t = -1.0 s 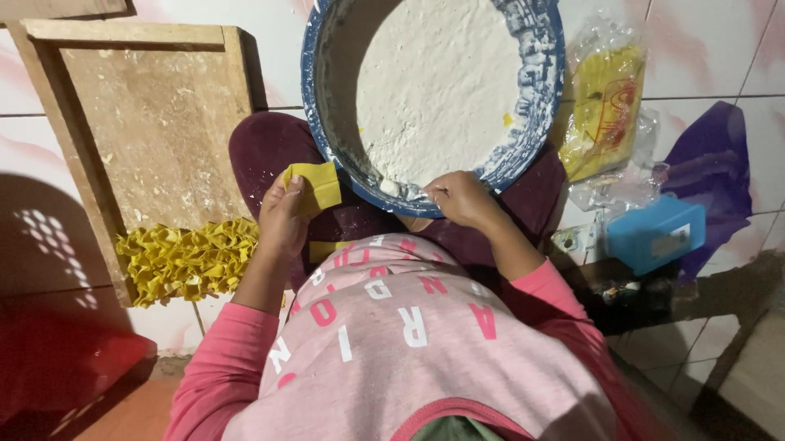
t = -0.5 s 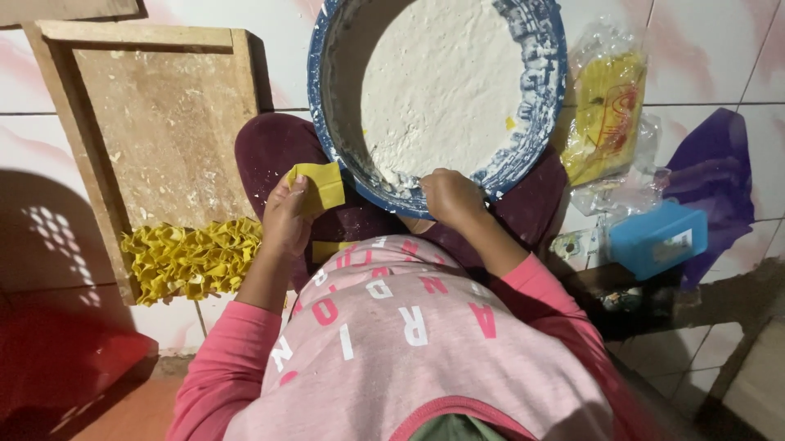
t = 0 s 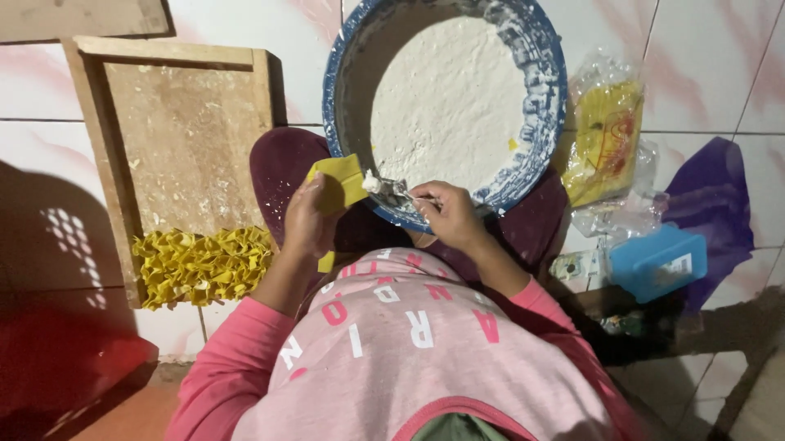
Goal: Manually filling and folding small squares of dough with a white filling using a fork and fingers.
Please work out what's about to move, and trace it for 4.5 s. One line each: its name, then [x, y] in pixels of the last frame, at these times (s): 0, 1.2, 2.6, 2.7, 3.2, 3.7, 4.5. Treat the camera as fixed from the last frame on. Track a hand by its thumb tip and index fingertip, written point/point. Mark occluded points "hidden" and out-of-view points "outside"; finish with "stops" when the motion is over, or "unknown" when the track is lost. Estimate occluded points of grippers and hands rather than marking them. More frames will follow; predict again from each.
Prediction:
metal fork: [397, 191] [415, 168] [397, 205] [397, 206] [390, 219] [385, 219] [397, 199]
yellow dough square: [340, 181] [339, 172] [377, 220] [376, 223] [370, 202] [383, 198] [367, 206]
left hand: [314, 177]/[327, 192] [309, 166]/[325, 165] [347, 190]/[361, 201] [351, 189]/[362, 205] [350, 173]/[371, 182] [377, 186]/[392, 200] [361, 194]/[384, 189]
right hand: [413, 203]/[408, 194] [439, 184]/[431, 177] [421, 200]/[410, 198] [424, 199]/[414, 198] [395, 220]/[387, 206] [387, 210]/[392, 204] [384, 206]/[389, 200]

